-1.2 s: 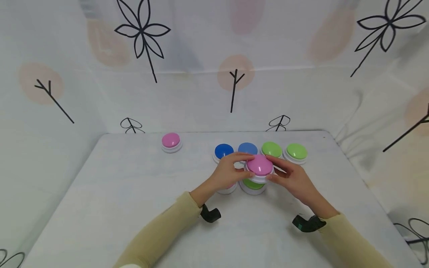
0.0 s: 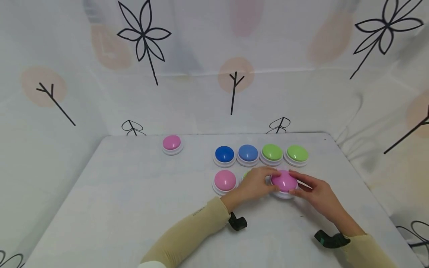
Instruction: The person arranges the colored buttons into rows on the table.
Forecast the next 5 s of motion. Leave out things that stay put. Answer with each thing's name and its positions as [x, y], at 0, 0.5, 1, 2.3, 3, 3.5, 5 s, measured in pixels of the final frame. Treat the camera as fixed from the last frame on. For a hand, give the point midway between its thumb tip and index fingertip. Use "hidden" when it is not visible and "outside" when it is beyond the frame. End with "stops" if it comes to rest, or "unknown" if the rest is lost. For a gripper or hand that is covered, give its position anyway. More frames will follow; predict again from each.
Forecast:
left hand: [287, 182] [287, 183] [285, 180] [284, 179] [284, 181] [282, 175] [198, 155]
right hand: [296, 182] [294, 183] [293, 182] [292, 180] [292, 181] [294, 178] [238, 159]

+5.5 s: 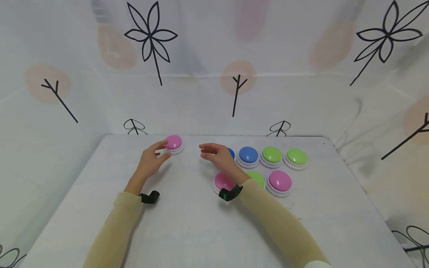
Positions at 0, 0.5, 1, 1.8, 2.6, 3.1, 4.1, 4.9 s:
pink push button with white base: [174, 144] [174, 144] [173, 144] [174, 145] [172, 146] [174, 145] [189, 148] [210, 154]
left hand: [175, 148] [171, 145] [173, 145] [173, 146] [174, 146] [176, 144] [192, 146] [214, 153]
right hand: [206, 151] [192, 145] [187, 146] [187, 146] [185, 147] [186, 145] [198, 147] [220, 154]

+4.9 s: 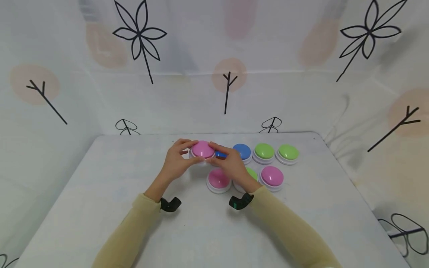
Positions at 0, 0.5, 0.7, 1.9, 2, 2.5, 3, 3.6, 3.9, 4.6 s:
pink push button with white base: [202, 152] [218, 158] [226, 161] [259, 172] [262, 172] [275, 173] [290, 172] [300, 173] [299, 176] [299, 177]
left hand: [207, 150] [222, 157] [230, 160] [264, 170] [266, 170] [279, 170] [292, 170] [304, 171] [303, 174] [303, 175]
right hand: [213, 152] [229, 156] [237, 160] [271, 171] [273, 171] [286, 171] [302, 170] [313, 172] [311, 175] [310, 176]

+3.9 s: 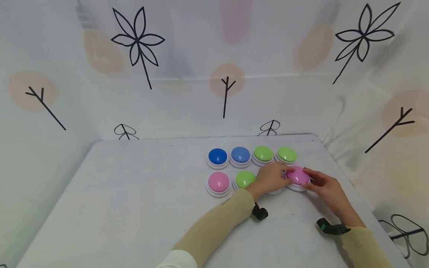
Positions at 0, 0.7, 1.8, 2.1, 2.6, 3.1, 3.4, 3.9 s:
left hand: [302, 176] [302, 177] [301, 177] [301, 177] [300, 175] [302, 172] [300, 173] [285, 173]
right hand: [310, 177] [309, 178] [310, 178] [310, 178] [312, 177] [314, 173] [309, 173] [298, 172]

